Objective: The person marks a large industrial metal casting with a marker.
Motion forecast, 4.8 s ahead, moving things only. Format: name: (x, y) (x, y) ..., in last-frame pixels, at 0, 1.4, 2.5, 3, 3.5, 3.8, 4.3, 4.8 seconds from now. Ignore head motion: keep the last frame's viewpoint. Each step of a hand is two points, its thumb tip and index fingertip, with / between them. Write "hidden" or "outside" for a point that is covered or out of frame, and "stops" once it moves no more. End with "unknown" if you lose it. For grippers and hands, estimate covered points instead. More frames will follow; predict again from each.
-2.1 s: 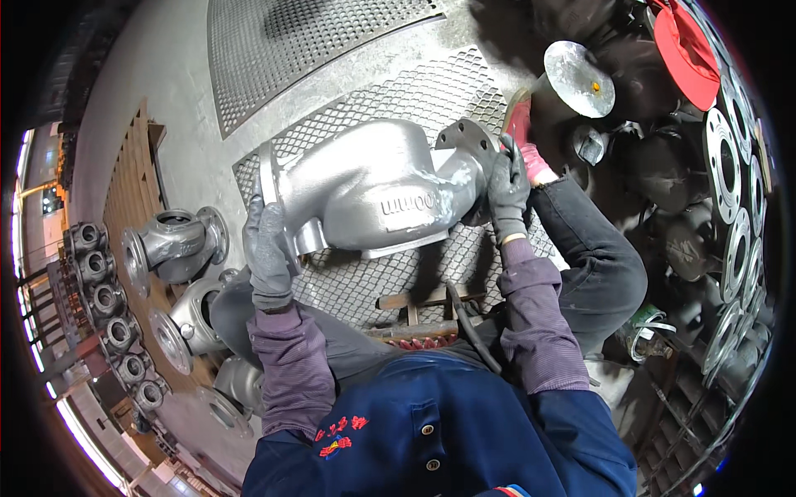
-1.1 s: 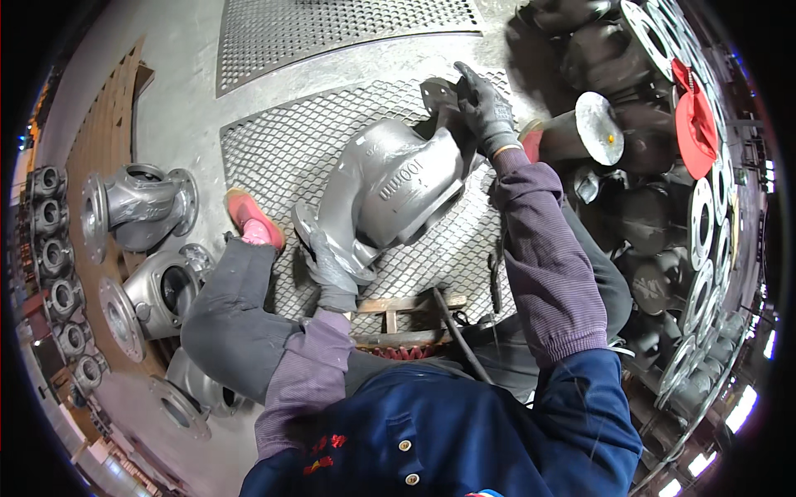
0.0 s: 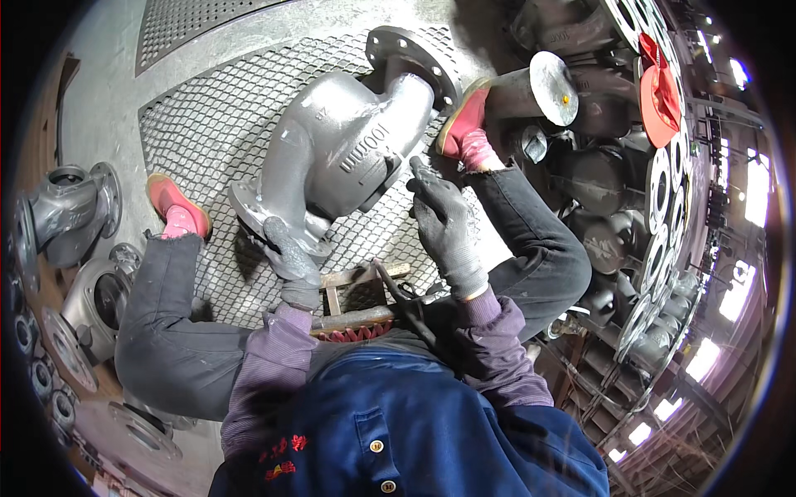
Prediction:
thin flat metal marking tool: (408, 166) (417, 157) (412, 162) (397, 156) (409, 145) (410, 133) (433, 186) (399, 168)
left hand: (267, 220)/(258, 215) (271, 219)/(257, 211) (287, 218)/(267, 222) (305, 219)/(275, 229) (306, 223)/(274, 233) (300, 221)/(275, 229) (269, 215)/(252, 211) (264, 217)/(258, 212)
right hand: (418, 199)/(417, 175) (434, 205)/(424, 159) (454, 176)/(439, 163) (428, 159)/(432, 150) (443, 153)/(448, 138) (453, 133)/(437, 126) (461, 220)/(445, 183) (428, 201)/(418, 169)

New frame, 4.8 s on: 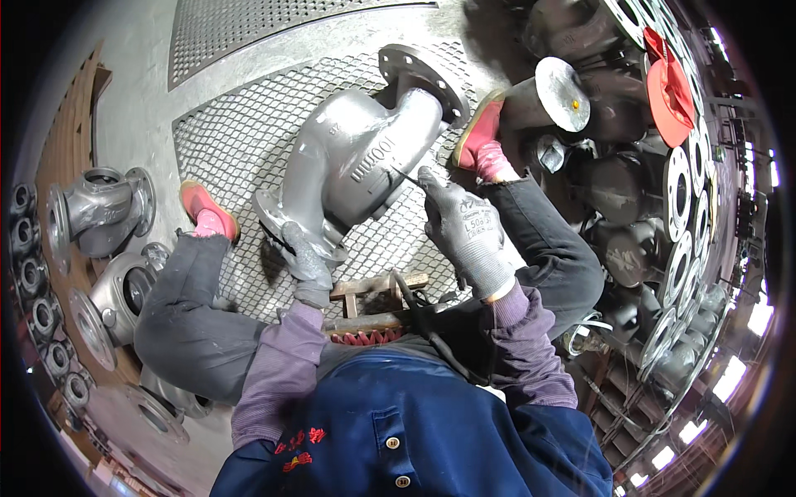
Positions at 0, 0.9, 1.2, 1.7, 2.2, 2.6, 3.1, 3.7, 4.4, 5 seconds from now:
large silver flanged valve casting: (354, 155) (357, 155) (359, 155) (354, 158) (356, 159) (363, 168) (372, 192) (377, 188) (368, 192) (370, 198)
thin flat metal marking tool: (408, 178) (416, 181) (410, 174) (450, 156) (459, 63) (482, 91) (513, 146) (505, 146) (506, 138) (413, 160)
left hand: (286, 223)/(283, 219) (292, 226)/(279, 216) (286, 226)/(277, 220) (293, 225)/(269, 211) (294, 252)/(300, 239) (285, 238)/(287, 231) (286, 203)/(275, 167) (313, 224)/(295, 185) (214, 246)/(217, 236) (259, 232)/(265, 222)
right hand: (437, 209)/(426, 179) (448, 209)/(434, 179) (436, 196)/(426, 171) (467, 183)/(460, 153) (450, 78)/(442, 63) (468, 122)/(461, 101) (489, 167)/(491, 147) (488, 160)/(486, 151) (493, 158)/(494, 143) (446, 190)/(421, 151)

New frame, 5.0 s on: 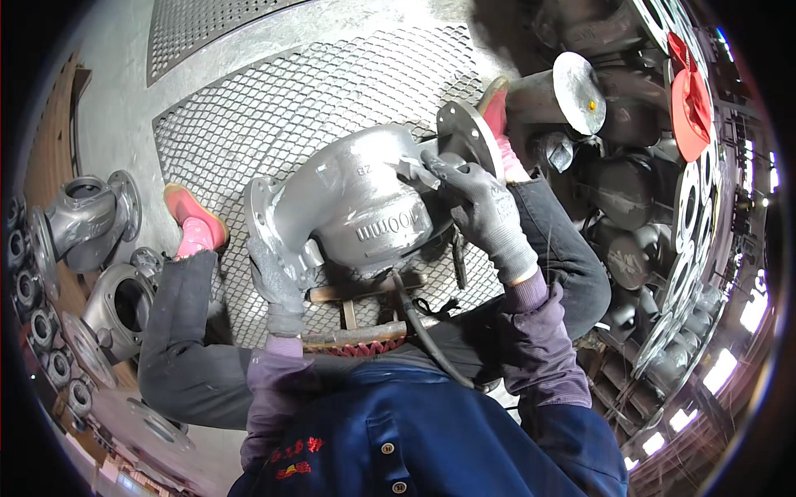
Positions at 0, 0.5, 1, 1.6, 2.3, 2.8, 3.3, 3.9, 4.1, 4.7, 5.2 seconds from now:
thin flat metal marking tool: (417, 165) (405, 167) (515, 140) (549, 155) (524, 150) (556, 153) (518, 155) (478, 158) stops
left hand: (249, 242)/(255, 227) (250, 239)/(258, 221) (377, 177)/(336, 118) (245, 209)/(223, 192) (300, 211)/(270, 172) (491, 211)/(468, 210) (211, 253)/(211, 233) (270, 236)/(268, 223) stops
right hand: (453, 198)/(426, 155) (442, 179)/(410, 160) (530, 193)/(526, 155) (546, 180)/(544, 161) (521, 190)/(531, 157) (550, 188)/(557, 159) (513, 185)/(501, 161) (501, 180)/(497, 171) (497, 178)/(498, 173) (495, 172)/(492, 169) (502, 174)/(511, 174)

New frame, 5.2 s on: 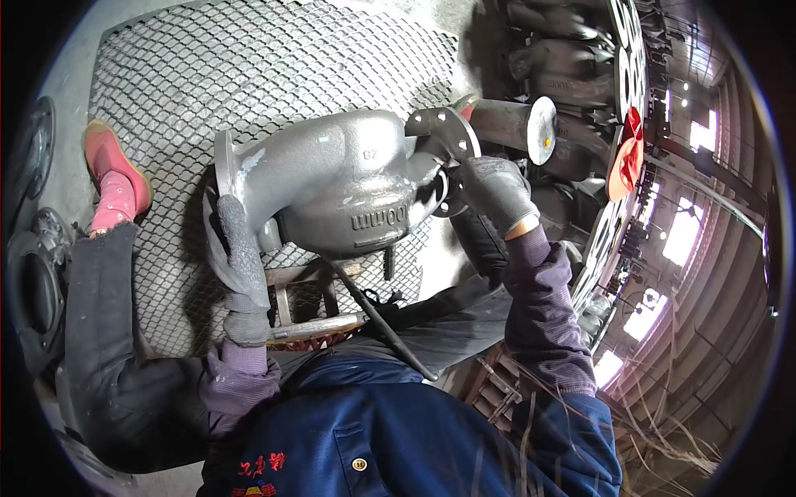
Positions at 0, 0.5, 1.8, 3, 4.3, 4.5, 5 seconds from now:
large silver flanged valve casting: (347, 181) (347, 180) (332, 174) (335, 133) (322, 143) (329, 131) (329, 124)
thin flat metal marking tool: (450, 165) (448, 157) (492, 134) (466, 82) (458, 147) (461, 143) (470, 134)
left hand: (223, 205)/(212, 188) (221, 204)/(212, 188) (416, 224)/(406, 205) (221, 95)/(217, 79) (173, 173)/(164, 161) (166, 154)/(152, 137) (152, 135)/(167, 125)
right hand: (468, 183)/(473, 184) (466, 167)/(465, 163) (476, 156)/(485, 140) (448, 105)/(448, 105) (415, 164)/(422, 150) (426, 149)/(434, 134) (452, 136)/(449, 125)

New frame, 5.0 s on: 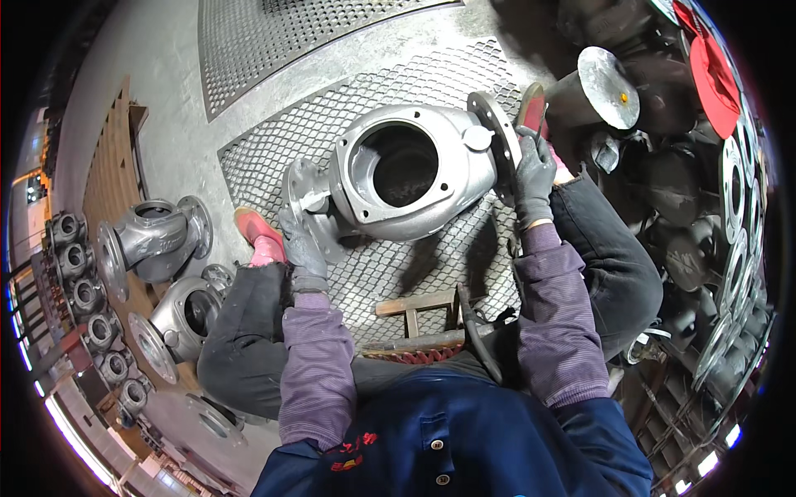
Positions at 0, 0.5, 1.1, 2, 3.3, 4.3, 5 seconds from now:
large silver flanged valve casting: (400, 171) (406, 186) (383, 148) stops
thin flat metal marking tool: (541, 128) (549, 133) (510, 61) (358, 220) (232, 278) (355, 282) (335, 243)
pneumatic die grinder with pink tip: hidden hidden hidden hidden hidden (406, 287) (432, 185)
left hand: (282, 212)/(296, 202) (309, 243)/(303, 234) (301, 243)/(306, 227) (397, 240)/(396, 208) (260, 271)/(275, 236) (393, 274)/(417, 274) (375, 261)/(364, 221)
right hand: (524, 137)/(518, 128) (529, 148)/(524, 134) (497, 72)/(491, 63) (383, 262)/(383, 239) (688, 265)/(699, 232) (419, 317)/(447, 306) (429, 209)/(421, 206)

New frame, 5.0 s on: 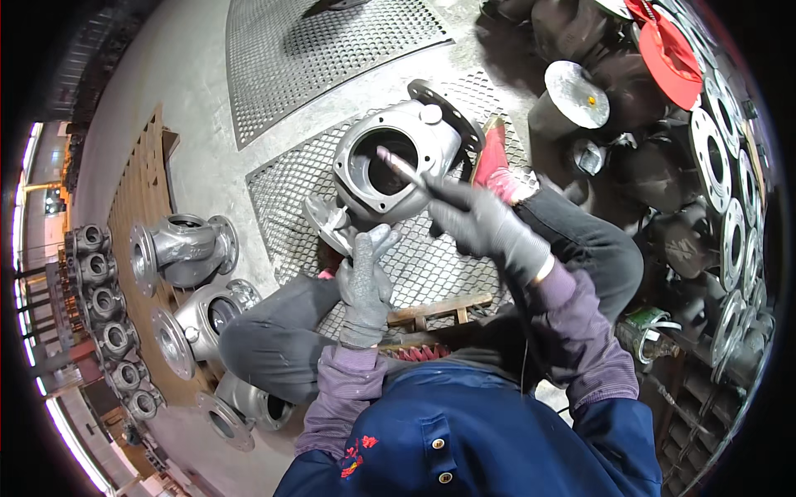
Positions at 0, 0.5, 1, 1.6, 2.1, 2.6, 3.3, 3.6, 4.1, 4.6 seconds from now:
thin flat metal marking tool: (348, 236) (360, 196) (363, 195) (364, 194) (363, 188) stops
pneumatic die grinder with pink tip: (423, 184) (384, 174) stops
left hand: (381, 253)/(372, 218) (384, 190)/(382, 183) (383, 194)/(378, 181) (373, 187)/(379, 175) (376, 178)/(384, 166) (375, 181)/(381, 172) (375, 184)/(381, 173) (373, 193)/(379, 180) (373, 189)/(381, 177) (374, 181)/(382, 175)
right hand: (421, 202)/(417, 203) (384, 181)/(386, 177) (388, 180)/(386, 177) (392, 180)/(385, 175) (387, 183)/(383, 174) (385, 186)/(386, 176) (390, 184)/(383, 174) (386, 183)/(377, 176) (388, 184)/(389, 173) (391, 191)/(392, 179)

